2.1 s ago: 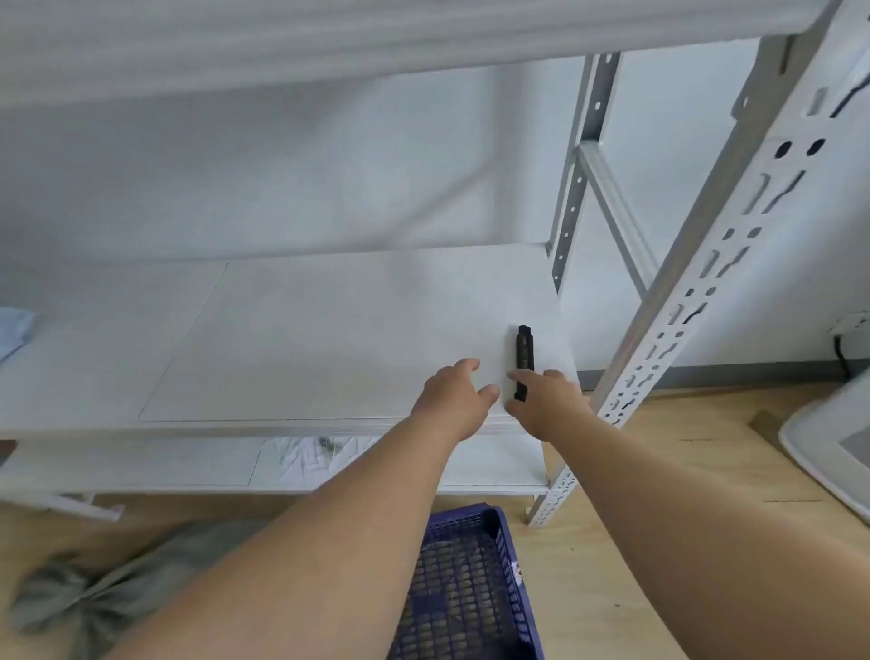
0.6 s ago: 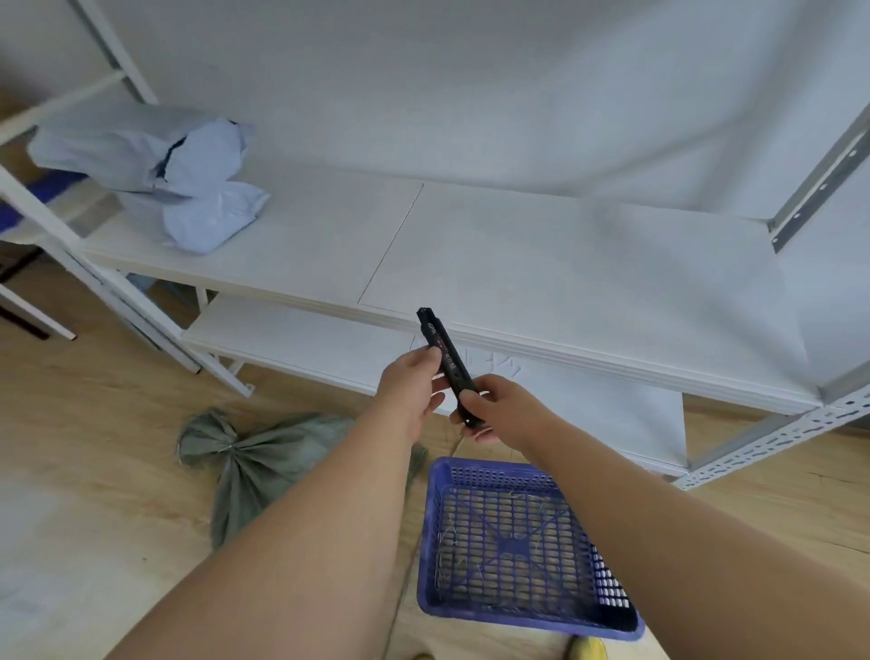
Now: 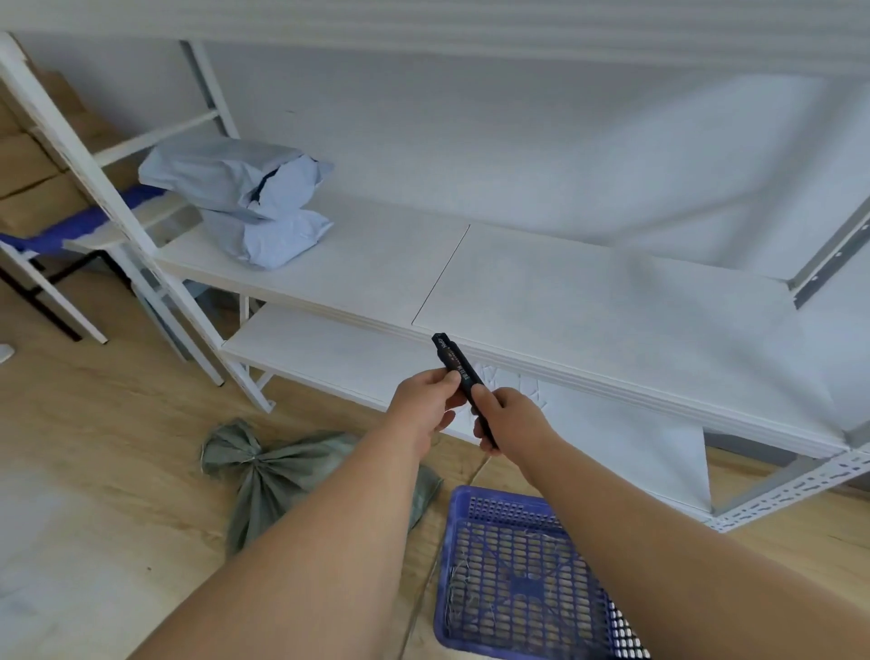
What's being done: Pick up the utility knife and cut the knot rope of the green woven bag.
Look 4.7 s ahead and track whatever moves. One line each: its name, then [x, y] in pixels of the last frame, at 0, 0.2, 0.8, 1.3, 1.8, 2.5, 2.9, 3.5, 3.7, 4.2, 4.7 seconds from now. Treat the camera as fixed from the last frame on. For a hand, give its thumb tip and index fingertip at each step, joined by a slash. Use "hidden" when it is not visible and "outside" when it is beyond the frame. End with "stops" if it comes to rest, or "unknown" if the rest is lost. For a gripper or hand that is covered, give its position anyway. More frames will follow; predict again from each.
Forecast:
black utility knife: [466, 384] [470, 408] [403, 435] [362, 487] [389, 503] [340, 483] [332, 480] [365, 439] [377, 452] [387, 483] [389, 485]
green woven bag: [306, 479] [306, 479] [306, 479] [306, 479] [306, 479] [317, 525] [308, 523] [340, 527] [342, 537] [348, 549] [342, 554]
thin white tie: [257, 459] [257, 459] [257, 459] [257, 459] [257, 459] [257, 459] [257, 459] [257, 459] [257, 459] [376, 454] [372, 463]
left hand: [454, 375]/[465, 370] [458, 396]/[469, 391] [389, 413]/[397, 415] [352, 471]/[359, 474] [367, 490]/[374, 494] [274, 481]/[261, 472] [283, 469]/[280, 470] [342, 480]/[352, 456] [348, 499]/[361, 477] [361, 484]/[362, 465] [355, 480]/[355, 477]
right hand: [477, 387]/[473, 413] [475, 410]/[467, 424] [400, 424]/[391, 445] [360, 475]/[355, 496] [372, 510]/[382, 506] [330, 493]/[333, 483] [324, 489]/[324, 481] [353, 452]/[362, 437] [360, 465]/[374, 455] [364, 487]/[376, 487] [367, 485]/[378, 489]

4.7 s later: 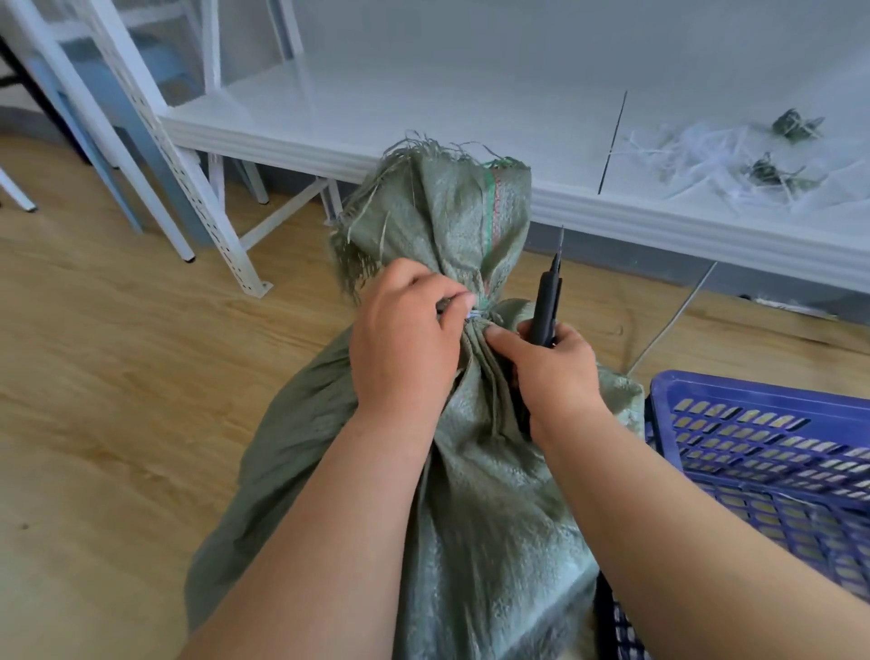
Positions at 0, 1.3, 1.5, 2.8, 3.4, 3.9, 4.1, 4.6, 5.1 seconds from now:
black utility knife: [541, 331] [518, 318] [516, 315] [524, 317] [561, 265] [526, 272] [522, 272] [540, 278] [527, 261]
green woven bag: [442, 490] [431, 483] [430, 482] [430, 496] [448, 458] [454, 477] stops
thin white tie: [470, 313] [444, 325] [476, 321] [453, 322] [479, 248] [472, 280] [471, 282] [461, 288] [474, 294]
left hand: [466, 294]/[463, 290] [414, 247]/[425, 241] [466, 315]/[474, 309] [473, 322]/[429, 332] [497, 270]/[468, 237] [473, 307]/[469, 268] [460, 310]/[464, 254] [466, 320]/[457, 294] [472, 322]/[462, 235]
right hand: [486, 325]/[518, 334] [475, 327]/[500, 329] [474, 327]/[497, 327] [482, 329]/[503, 329] [512, 280]/[512, 259] [496, 273]/[490, 252] [481, 273]/[486, 282] [481, 296]/[501, 300] [481, 276]/[495, 283]

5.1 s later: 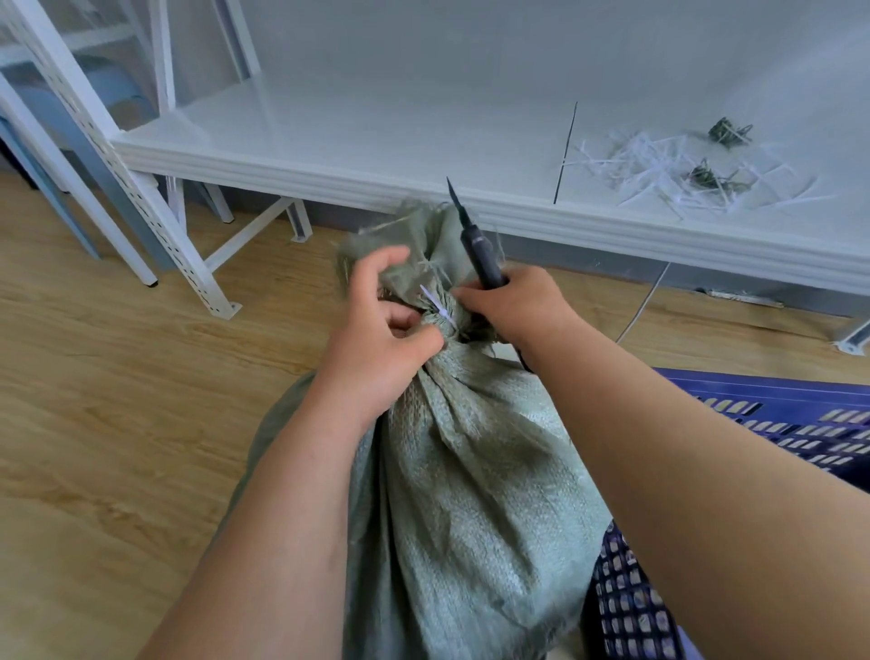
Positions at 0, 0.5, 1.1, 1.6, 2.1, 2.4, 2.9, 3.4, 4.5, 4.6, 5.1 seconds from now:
black utility knife: [489, 272] [480, 289] [472, 294] [486, 291] [475, 298] [500, 286] [462, 360] [458, 363] [441, 362] stops
green woven bag: [428, 490] [421, 488] [420, 489] [422, 486] [415, 494] [406, 484] stops
thin white tie: [440, 308] [414, 302] [420, 309] [428, 307] [425, 326] [410, 314] [406, 311] [398, 314] [383, 314] stops
left hand: [439, 335]/[424, 252] [424, 325]/[420, 296] [426, 330]/[415, 293] [453, 315]/[438, 281] [436, 326]/[436, 326] [406, 308]/[404, 306] [406, 305]/[404, 303] [408, 309]/[407, 309] [389, 308]/[391, 306] stops
right hand: [446, 290]/[460, 295] [429, 313]/[440, 311] [428, 318]/[436, 313] [441, 309]/[451, 318] [438, 316]/[445, 318] [466, 265]/[477, 294] [451, 342]/[446, 317] [456, 362]/[454, 321] [440, 368]/[434, 334] [443, 362]/[438, 329] [443, 359]/[440, 322]

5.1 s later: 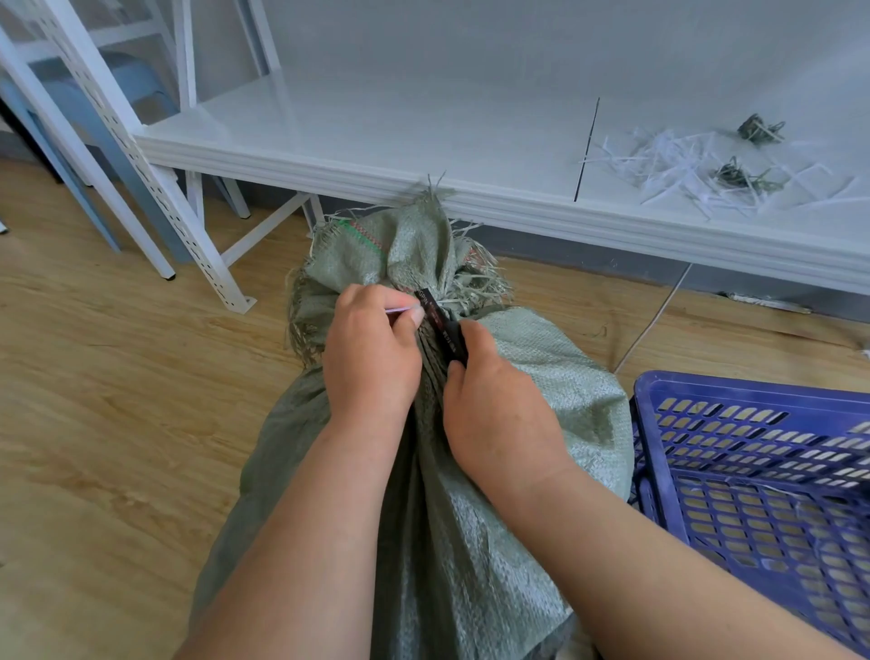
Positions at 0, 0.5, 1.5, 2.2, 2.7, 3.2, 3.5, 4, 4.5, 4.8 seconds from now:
black utility knife: [455, 354] [454, 356] [451, 360] [446, 353] [442, 350] [457, 367] [490, 342] [594, 286] [780, 180] [771, 182]
green woven bag: [421, 483] [420, 482] [418, 482] [419, 483] [418, 483] [416, 478] [472, 413] stops
thin white tie: [404, 309] [400, 309] [400, 309] [403, 310] [398, 310] [400, 273] [409, 304] [528, 241] [710, 137] hidden
left hand: [409, 302]/[412, 301] [406, 303]/[407, 301] [404, 302]/[406, 301] [407, 308]/[413, 307] [401, 303]/[406, 303] [401, 273]/[410, 268] [391, 265]/[396, 263] [507, 209]/[514, 208] [710, 138]/[640, 128] [708, 182]/[662, 170]
right hand: [458, 357]/[456, 320] [460, 364]/[456, 324] [454, 366]/[453, 326] [458, 369]/[458, 319] [453, 367]/[450, 316] [461, 380]/[460, 345] [450, 331]/[463, 334] [546, 289]/[551, 297] [740, 185]/[729, 188] [733, 158]/[738, 168]

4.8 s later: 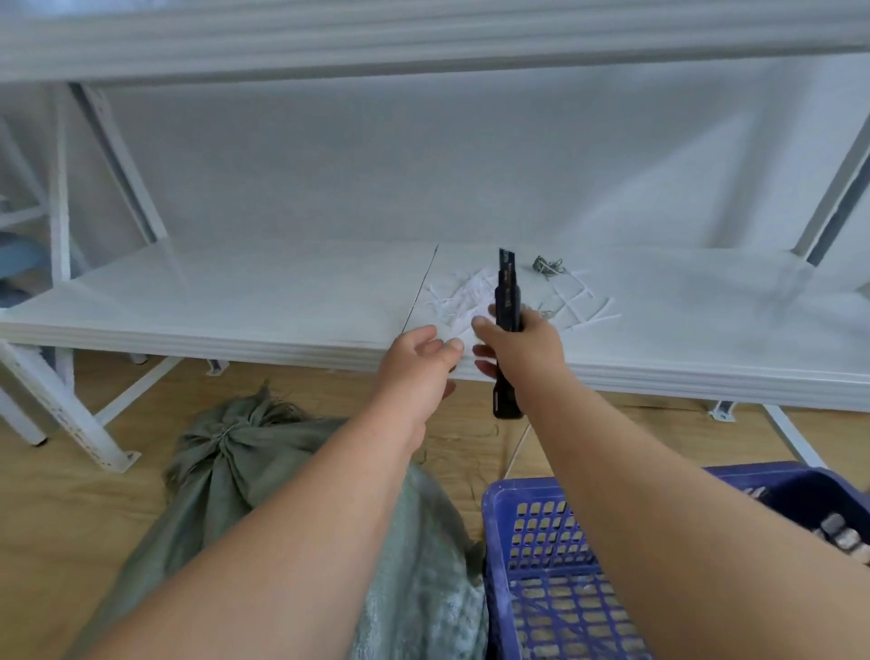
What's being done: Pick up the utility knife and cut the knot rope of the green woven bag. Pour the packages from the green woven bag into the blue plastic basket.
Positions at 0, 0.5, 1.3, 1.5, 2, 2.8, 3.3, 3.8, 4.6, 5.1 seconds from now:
black utility knife: [507, 331] [356, 466] [340, 500] [337, 466] [394, 460] [605, 506] [697, 597] [672, 557] [567, 546] [604, 554]
green woven bag: [313, 551] [313, 551] [274, 627] [279, 627] [294, 612] [335, 581] [357, 599] [361, 587] [361, 632] [375, 634]
left hand: [456, 340]/[435, 326] [356, 538]/[371, 536] [270, 538]/[214, 518] [279, 552]/[298, 499] [291, 474]/[278, 490] [574, 596]/[591, 570] [470, 463]/[467, 448] [473, 498]/[492, 481] [543, 575]/[549, 551] [457, 492]/[454, 490]
right hand: [476, 316]/[485, 322] [354, 438]/[334, 468] [295, 486]/[312, 510] [298, 468]/[312, 455] [374, 465]/[374, 473] [540, 492]/[584, 481] [675, 626]/[687, 630] [657, 589]/[688, 566] [526, 540]/[551, 563] [581, 575]/[603, 562]

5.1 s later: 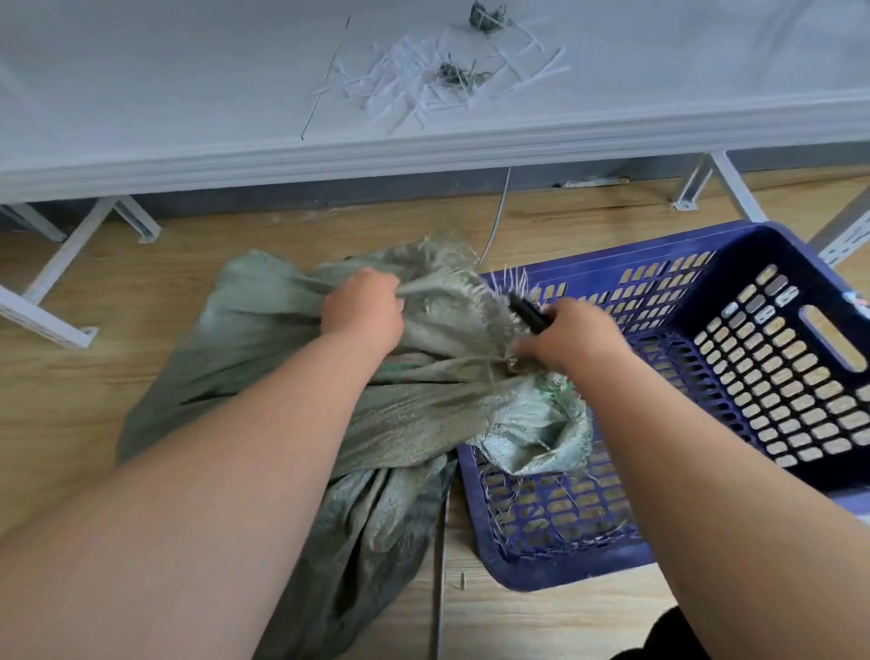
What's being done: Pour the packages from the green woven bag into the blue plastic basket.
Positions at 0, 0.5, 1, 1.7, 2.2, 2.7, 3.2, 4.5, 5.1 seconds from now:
black utility knife: [541, 324] [498, 319] [533, 334] [509, 341] [551, 291] [484, 346] [474, 345] outside hidden
green woven bag: [340, 422] [344, 436] [368, 443] [363, 460] [376, 455] [330, 481] [326, 475] [336, 205] [526, 5]
left hand: [395, 292]/[394, 293] [477, 352]/[470, 337] [451, 375]/[434, 272] [443, 364]/[460, 313] [435, 341]/[449, 336] [350, 317]/[353, 286] [299, 333]/[294, 334] [376, 350]/[353, 332] outside
right hand: [518, 344]/[542, 332] [471, 326]/[473, 312] [514, 350]/[515, 351] [459, 377]/[495, 361] [512, 333]/[544, 292] [483, 368]/[480, 350] [482, 364]/[476, 349] outside unknown

